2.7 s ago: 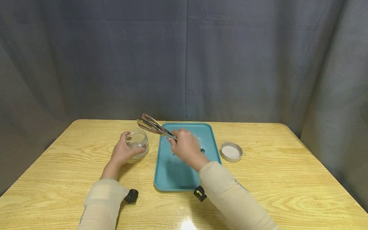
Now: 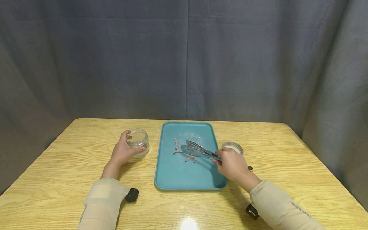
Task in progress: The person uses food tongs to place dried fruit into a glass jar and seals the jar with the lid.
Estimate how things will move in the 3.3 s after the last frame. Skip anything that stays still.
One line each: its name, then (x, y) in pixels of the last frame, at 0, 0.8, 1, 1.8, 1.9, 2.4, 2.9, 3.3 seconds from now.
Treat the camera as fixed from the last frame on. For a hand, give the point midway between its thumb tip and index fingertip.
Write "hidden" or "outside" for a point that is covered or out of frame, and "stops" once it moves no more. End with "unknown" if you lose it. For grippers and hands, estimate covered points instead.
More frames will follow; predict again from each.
metal food tongs: (206, 153) (210, 152) (211, 151) (214, 144) (214, 142) (208, 130) (193, 123) (177, 121)
pink dried fruit strip: hidden (190, 147) (192, 144) (195, 133) (195, 131) (188, 121) (171, 113) (153, 110)
right hand: (214, 156) (217, 157) (218, 157) (221, 150) (221, 150) (215, 137) (201, 129) (186, 127)

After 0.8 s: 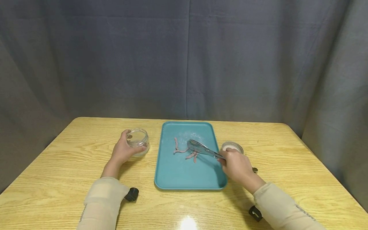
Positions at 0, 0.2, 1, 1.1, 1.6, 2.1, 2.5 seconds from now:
metal food tongs: (210, 152) (211, 151) (214, 143) (214, 142) (208, 130) (193, 122) (177, 120)
pink dried fruit strip: (190, 146) (192, 144) (196, 133) (195, 131) (188, 121) (171, 113) (154, 109)
right hand: (217, 157) (219, 156) (221, 150) (221, 150) (215, 136) (201, 129) (186, 126)

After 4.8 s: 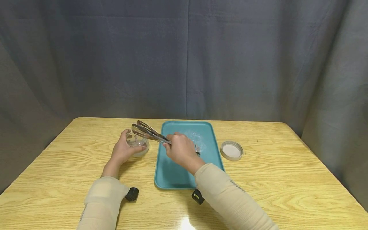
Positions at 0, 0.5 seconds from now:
metal food tongs: (156, 136) (161, 130)

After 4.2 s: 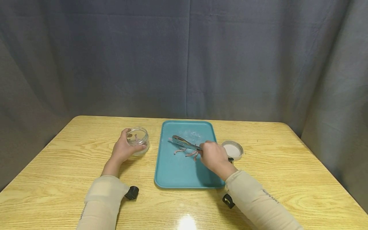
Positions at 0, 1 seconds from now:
metal food tongs: (193, 146) (194, 125)
pink dried fruit strip: (173, 141) (172, 117)
right hand: (200, 151) (203, 133)

